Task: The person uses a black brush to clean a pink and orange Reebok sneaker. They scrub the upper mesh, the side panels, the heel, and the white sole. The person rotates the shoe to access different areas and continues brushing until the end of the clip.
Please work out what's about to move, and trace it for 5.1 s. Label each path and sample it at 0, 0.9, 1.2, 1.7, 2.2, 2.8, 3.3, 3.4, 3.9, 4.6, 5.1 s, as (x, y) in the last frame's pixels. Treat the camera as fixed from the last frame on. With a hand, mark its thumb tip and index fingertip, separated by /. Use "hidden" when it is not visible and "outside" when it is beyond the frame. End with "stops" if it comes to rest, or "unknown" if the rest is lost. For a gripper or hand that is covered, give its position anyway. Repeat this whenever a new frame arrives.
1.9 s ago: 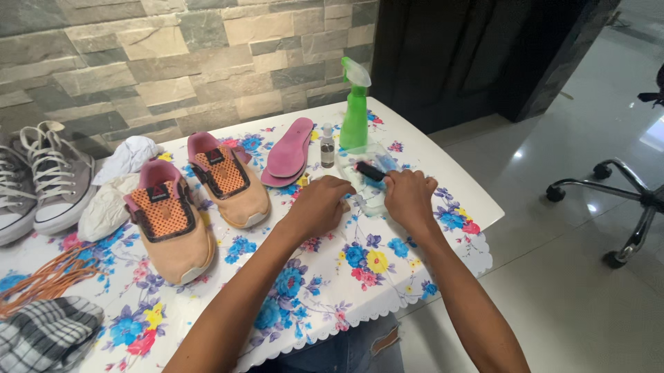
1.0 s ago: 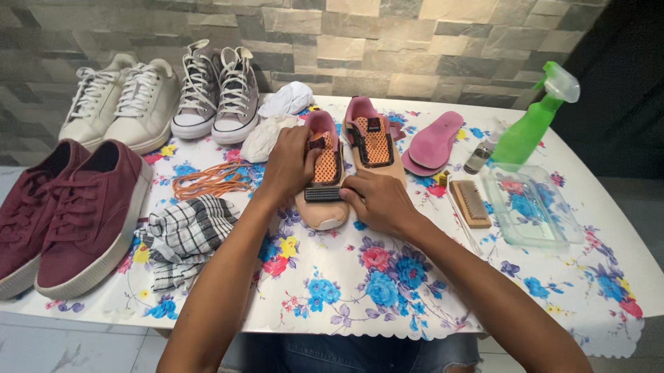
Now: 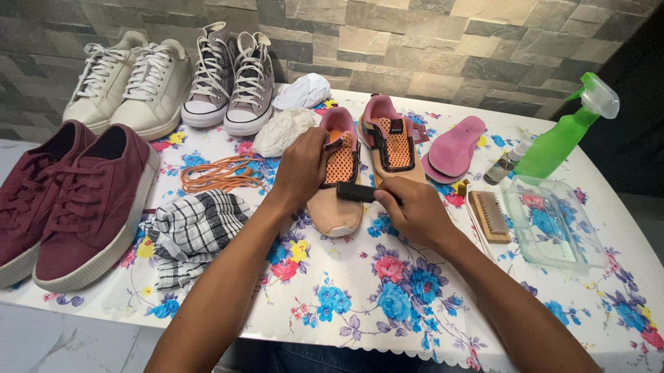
pink and orange sneaker: (336, 171) (335, 169) (334, 169) (335, 167) (333, 165) (335, 175) (338, 185) stops
black brush: (363, 194) (365, 192) (365, 193) (365, 187) (350, 215) (364, 196) (367, 208) (361, 227) (362, 234) (359, 217) (363, 234)
left hand: (334, 148)/(328, 144) (322, 141)/(316, 146) (319, 143)/(315, 147) (311, 137)/(308, 143) (304, 137)/(299, 142) (317, 142)/(310, 146) (334, 159)/(332, 147) (333, 156)/(332, 146) (339, 162)/(337, 147) (333, 165)/(331, 153) (331, 165)/(329, 154)
right hand: (376, 191)/(380, 200) (376, 198)/(383, 193) (375, 193)/(379, 193) (374, 193)/(376, 195) (363, 213)/(360, 216) (376, 197)/(374, 196) (377, 208)/(383, 206) (371, 220)/(375, 224) (367, 228)/(372, 227) (366, 215)/(376, 215) (370, 232)/(377, 229)

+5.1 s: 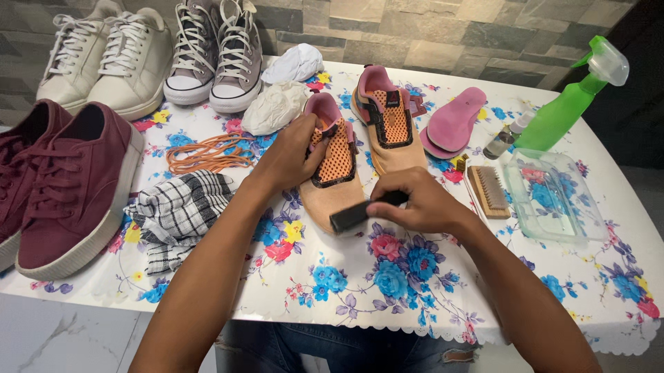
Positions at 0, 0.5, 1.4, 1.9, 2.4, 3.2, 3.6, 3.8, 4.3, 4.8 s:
pink and orange sneaker: (332, 163) (333, 165) (318, 159) (311, 149) (306, 142) (338, 156) (343, 163) (343, 161) (343, 156) (356, 148)
black brush: (359, 212) (361, 179) (354, 200) (353, 185) (357, 185) (370, 180) (363, 186) (356, 189) (358, 177) (370, 173)
left hand: (325, 141)/(322, 130) (326, 141)/(322, 128) (297, 124)/(292, 126) (284, 116)/(277, 122) (277, 113)/(269, 116) (304, 145)/(322, 118) (319, 136)/(334, 125) (328, 130)/(342, 118) (343, 113)/(321, 135) (340, 125)/(327, 120)
right hand: (366, 210)/(373, 206) (367, 180)/(381, 176) (364, 198)/(369, 213) (365, 184)/(366, 198) (366, 185)/(369, 191) (380, 181)/(387, 179) (372, 185)/(379, 175) (363, 188)/(367, 181) (370, 178)/(370, 169) (384, 171)/(374, 171)

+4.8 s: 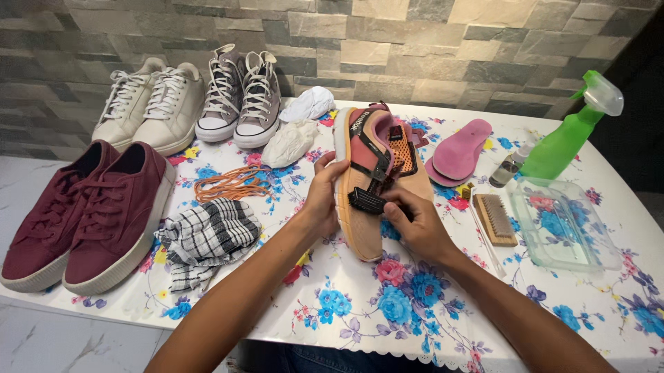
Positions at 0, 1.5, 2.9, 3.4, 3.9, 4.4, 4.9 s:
pink and orange sneaker: (362, 180) (350, 183) (346, 183) (349, 182) (350, 182) (349, 187) (349, 193)
black brush: (373, 203) (371, 209) (368, 220) (384, 180) (393, 169) (379, 189) (362, 226)
left hand: (346, 160)/(336, 154) (342, 156)/(345, 160) (339, 153)/(352, 161) (342, 164)/(346, 153) (341, 162)/(344, 151) (333, 163)/(347, 160) (326, 168)/(352, 166)
right hand: (386, 201)/(378, 202) (380, 210)/(380, 209) (374, 219)/(375, 218) (388, 185)/(398, 179) (399, 176)/(407, 173) (384, 194)/(388, 190) (369, 224)/(371, 221)

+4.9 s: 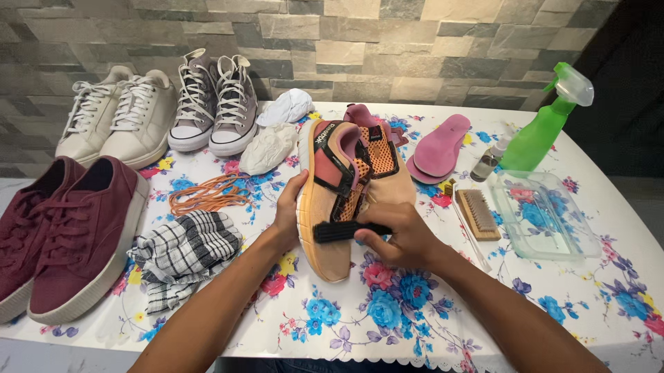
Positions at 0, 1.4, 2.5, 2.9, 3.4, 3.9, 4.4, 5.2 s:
pink and orange sneaker: (332, 197) (335, 205) (331, 198) (326, 191) (337, 181) (334, 181) (332, 183) (323, 185)
black brush: (345, 231) (359, 208) (355, 216) (353, 227) (355, 207) (355, 221) (366, 256) (353, 234)
left hand: (307, 173)/(334, 170) (313, 184)/(337, 188) (305, 188)/(325, 175) (298, 182)/(320, 171) (327, 173)/(308, 147) (327, 178)/(297, 150) (326, 172)/(296, 161) (306, 161)/(327, 169)
right hand: (353, 229)/(355, 226) (367, 213)/(377, 204) (363, 219)/(371, 213) (364, 227)/(370, 223) (362, 209)/(367, 207) (362, 224)/(366, 218) (375, 255)/(378, 251) (364, 233)/(365, 228)

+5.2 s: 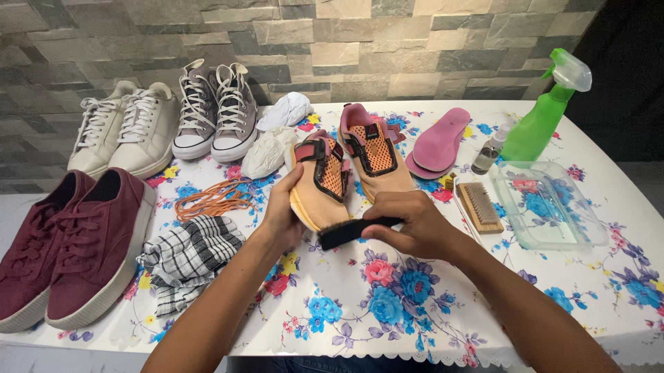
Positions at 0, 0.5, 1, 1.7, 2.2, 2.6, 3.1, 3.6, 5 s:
pink and orange sneaker: (322, 184) (313, 178) (319, 172) (321, 176) (332, 181) (332, 182) (324, 180) (333, 189) (310, 168)
black brush: (351, 231) (357, 226) (361, 221) (343, 234) (356, 196) (356, 207) (351, 222) (363, 198) (356, 213)
left hand: (303, 162)/(325, 168) (289, 158)/(315, 158) (297, 163)/(314, 154) (297, 168)/(302, 150) (307, 172)/(304, 149) (298, 170)/(309, 148) (293, 164)/(313, 151) (302, 176)/(318, 156) (303, 167)/(302, 155)
right hand: (361, 230)/(362, 225) (366, 225)/(372, 220) (369, 223)/(373, 218) (350, 234)/(357, 227) (363, 204)/(374, 194) (361, 213)/(371, 205) (357, 224)/(368, 217) (373, 203)/(384, 196) (364, 213)/(357, 223)

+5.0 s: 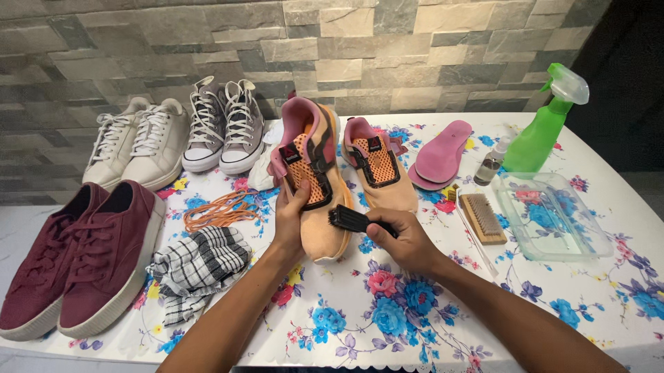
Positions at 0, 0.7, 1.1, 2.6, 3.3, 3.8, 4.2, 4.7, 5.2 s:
pink and orange sneaker: (313, 178) (328, 186) (330, 188) (326, 188) (330, 189) (340, 197) (343, 200) (349, 209) (346, 210)
black brush: (358, 222) (352, 239) (371, 205) (347, 253) (364, 218) (380, 201) (397, 178) (363, 205) (366, 200)
left hand: (306, 177)/(306, 166) (327, 190)/(312, 179) (329, 202)/(316, 172) (321, 191)/(305, 161) (324, 193)/(308, 159) (324, 194)/(346, 187) (329, 198)/(335, 181) (351, 213)/(334, 173) (353, 211)/(331, 175)
right hand: (365, 222)/(358, 232) (360, 233)/(345, 226) (377, 211)/(370, 204) (353, 249)/(351, 244) (369, 220)/(367, 212) (381, 205)/(381, 201) (404, 187)/(404, 186) (362, 214)/(374, 204) (368, 209)/(378, 196)

